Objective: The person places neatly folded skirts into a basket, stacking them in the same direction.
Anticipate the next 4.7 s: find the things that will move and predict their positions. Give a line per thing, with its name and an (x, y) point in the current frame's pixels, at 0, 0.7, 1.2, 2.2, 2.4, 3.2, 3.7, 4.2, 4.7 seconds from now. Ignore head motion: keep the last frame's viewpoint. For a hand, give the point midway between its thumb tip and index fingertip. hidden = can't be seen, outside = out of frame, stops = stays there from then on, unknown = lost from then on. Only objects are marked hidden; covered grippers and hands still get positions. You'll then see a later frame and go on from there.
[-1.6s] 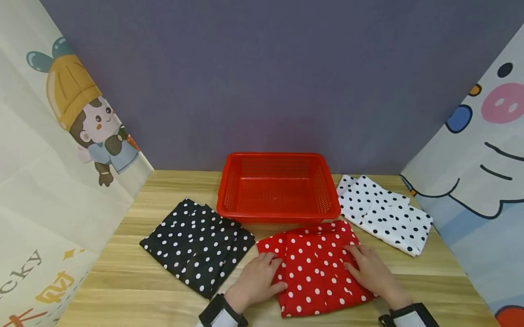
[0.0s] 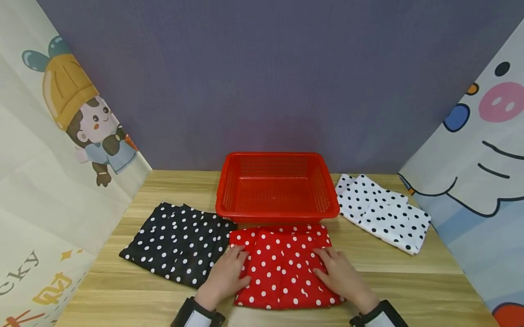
red polka-dot folded skirt: (283, 267) (282, 266) (282, 267) (282, 264) (282, 265) (282, 266) (282, 270) (281, 261) (281, 240)
left hand: (251, 269) (248, 265) (244, 258) (243, 256) (245, 257) (246, 258) (243, 266) (240, 260) (241, 237)
right hand: (317, 266) (317, 257) (325, 250) (325, 253) (324, 254) (323, 254) (327, 261) (327, 253) (325, 231)

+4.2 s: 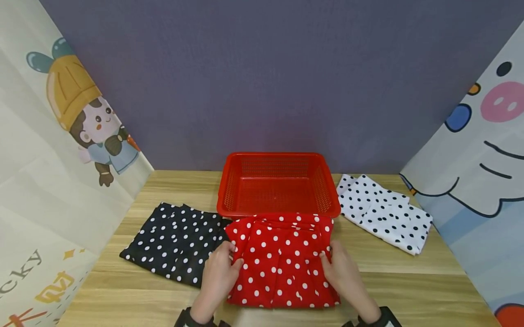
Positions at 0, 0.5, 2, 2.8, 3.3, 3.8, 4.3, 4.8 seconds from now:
red polka-dot folded skirt: (282, 261) (282, 239) (280, 189) (278, 179) (278, 183) (279, 186) (279, 189) (279, 192)
left hand: (240, 259) (241, 237) (243, 184) (245, 175) (248, 180) (250, 185) stops
right hand: (328, 253) (326, 231) (320, 179) (317, 166) (315, 172) (312, 181) (310, 185) (306, 187)

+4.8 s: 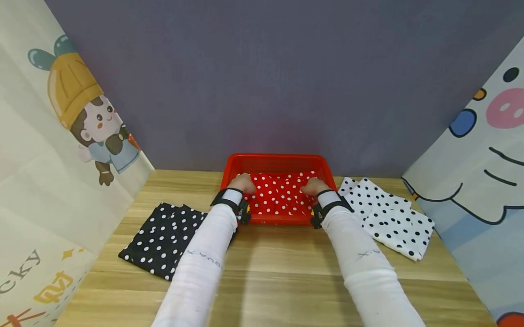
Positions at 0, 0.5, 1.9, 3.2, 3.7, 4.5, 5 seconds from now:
black polka-dot folded skirt: (179, 243) (179, 243) (179, 243) (180, 244) (182, 251) (203, 265) (216, 269)
left hand: (254, 190) (251, 191) (221, 231) (174, 235) (175, 243) (197, 257) (211, 262)
right hand: (307, 190) (306, 187) (321, 236) (289, 248) (285, 252) (266, 263) (257, 270)

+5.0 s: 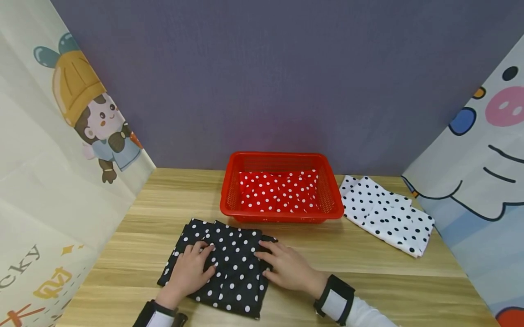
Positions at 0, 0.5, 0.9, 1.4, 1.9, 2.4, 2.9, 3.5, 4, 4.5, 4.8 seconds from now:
black polka-dot folded skirt: (219, 266) (232, 268) (245, 269) (260, 269) (274, 268) (282, 266) stops
left hand: (214, 259) (222, 265) (228, 269) (233, 268) (244, 270) (253, 269) (254, 271) (251, 258) (246, 251) (245, 258) (246, 257)
right hand: (260, 267) (265, 270) (276, 270) (293, 269) (307, 265) (315, 261) (313, 262) (316, 253) (325, 249) (326, 253) (325, 254)

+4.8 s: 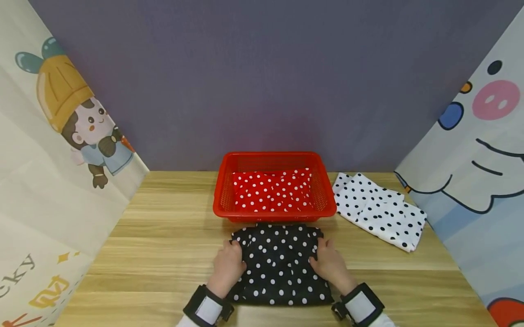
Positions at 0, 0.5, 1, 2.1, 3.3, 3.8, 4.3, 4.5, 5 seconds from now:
black polka-dot folded skirt: (278, 264) (278, 265) (276, 266) (276, 249) (274, 199) (275, 184) (275, 175) (275, 177) (275, 182)
left hand: (241, 258) (241, 259) (238, 261) (232, 249) (234, 195) (238, 179) (240, 170) (240, 171) (243, 175)
right hand: (319, 252) (318, 252) (317, 253) (321, 236) (315, 185) (316, 170) (313, 162) (312, 164) (311, 170)

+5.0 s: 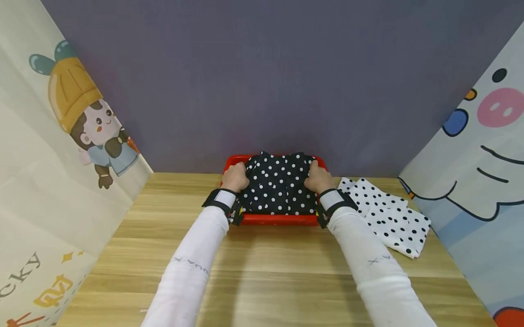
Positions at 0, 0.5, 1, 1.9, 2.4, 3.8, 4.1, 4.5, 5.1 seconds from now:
left hand: (247, 177) (247, 183) (248, 188) (251, 188) (249, 192) (249, 241) (249, 250) (253, 255) (261, 256)
right hand: (315, 174) (311, 179) (305, 187) (302, 185) (307, 191) (362, 205) (372, 209) (373, 211) (373, 218)

